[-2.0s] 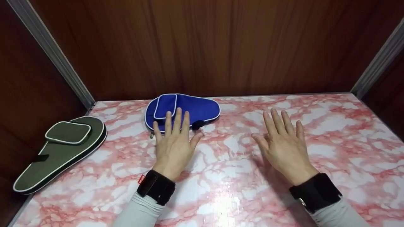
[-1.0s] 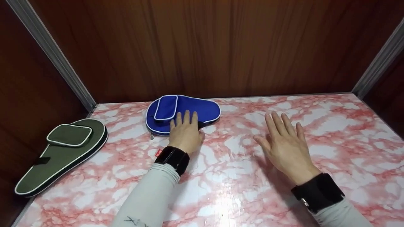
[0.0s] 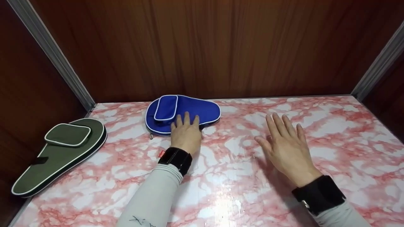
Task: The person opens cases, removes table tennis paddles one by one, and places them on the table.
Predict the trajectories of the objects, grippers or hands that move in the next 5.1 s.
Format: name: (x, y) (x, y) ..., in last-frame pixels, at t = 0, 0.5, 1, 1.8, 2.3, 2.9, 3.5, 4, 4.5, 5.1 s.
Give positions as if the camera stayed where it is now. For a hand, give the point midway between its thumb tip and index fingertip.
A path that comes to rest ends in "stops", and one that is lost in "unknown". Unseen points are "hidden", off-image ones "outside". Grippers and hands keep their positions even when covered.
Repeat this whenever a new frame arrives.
blue paddle case with white trim: (182, 113) (183, 114) (187, 118) (199, 127) (214, 135) (221, 139) (225, 143) (226, 144) (226, 146) (222, 144)
left hand: (201, 121) (203, 123) (206, 130) (213, 147) (224, 159) (225, 165) (229, 160) (227, 153) (223, 145) (228, 152)

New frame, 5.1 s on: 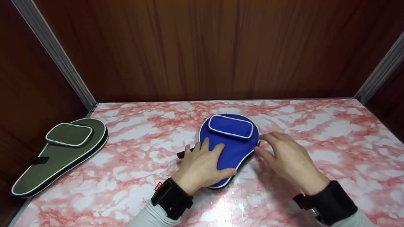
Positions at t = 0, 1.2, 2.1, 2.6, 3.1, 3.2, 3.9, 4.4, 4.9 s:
blue paddle case with white trim: (226, 146) (233, 153) (231, 156) (231, 157) stops
left hand: (231, 154) (233, 162) unknown
right hand: (258, 142) (252, 151) (260, 134) (260, 132) (263, 136) (261, 135) (251, 131) (248, 131) (255, 132)

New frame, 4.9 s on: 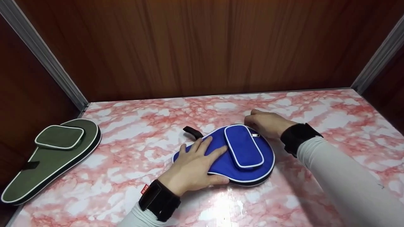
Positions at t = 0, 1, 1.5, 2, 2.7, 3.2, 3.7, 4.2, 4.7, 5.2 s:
right hand: (252, 127) (263, 132) (271, 140) (277, 148) (282, 158) (284, 162) (284, 169) (280, 173) (275, 175) (271, 176)

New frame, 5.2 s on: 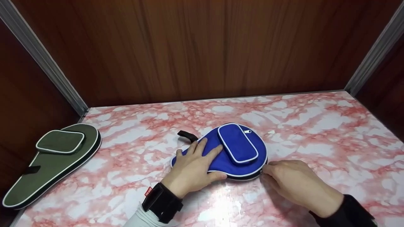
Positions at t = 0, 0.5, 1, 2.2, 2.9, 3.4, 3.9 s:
blue paddle case with white trim: (223, 153) (223, 149) (221, 144) (221, 145) stops
right hand: (268, 177) (267, 165) (266, 148) (261, 156) (251, 165) (247, 168) (242, 169)

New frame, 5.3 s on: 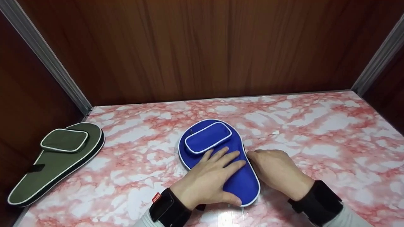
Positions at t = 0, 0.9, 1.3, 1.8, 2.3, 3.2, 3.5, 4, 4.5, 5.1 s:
blue paddle case with white trim: (218, 159) (212, 155) (207, 152) (206, 152) (206, 153) (206, 152) (207, 152) (212, 157) (210, 156) (224, 148)
left hand: (246, 180) (240, 172) (236, 165) (236, 163) (235, 161) (234, 161) (235, 160) (239, 173) (232, 172) (234, 159)
right hand: (255, 162) (261, 179) (257, 190) (247, 194) (235, 200) (229, 195) (234, 193) (259, 166) (260, 160) (257, 155)

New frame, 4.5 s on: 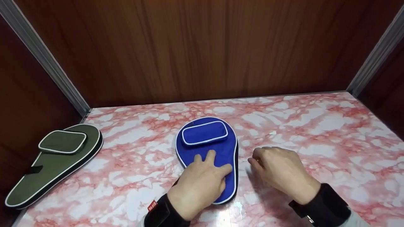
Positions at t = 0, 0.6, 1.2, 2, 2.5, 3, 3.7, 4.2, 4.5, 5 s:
blue paddle case with white trim: (208, 156) (222, 149) (221, 148) (220, 146) (216, 149) (211, 149) (209, 149) stops
red table tennis paddle: hidden hidden hidden (217, 143) (217, 143) (217, 143) (217, 143) (217, 143) (208, 141) (208, 139)
left hand: (230, 172) (232, 159) (225, 153) (217, 151) (202, 150) (189, 156) (190, 158) stops
right hand: (257, 160) (255, 155) (253, 151) (252, 153) (251, 154) (248, 149) (238, 143) (226, 160) (227, 162) (236, 157)

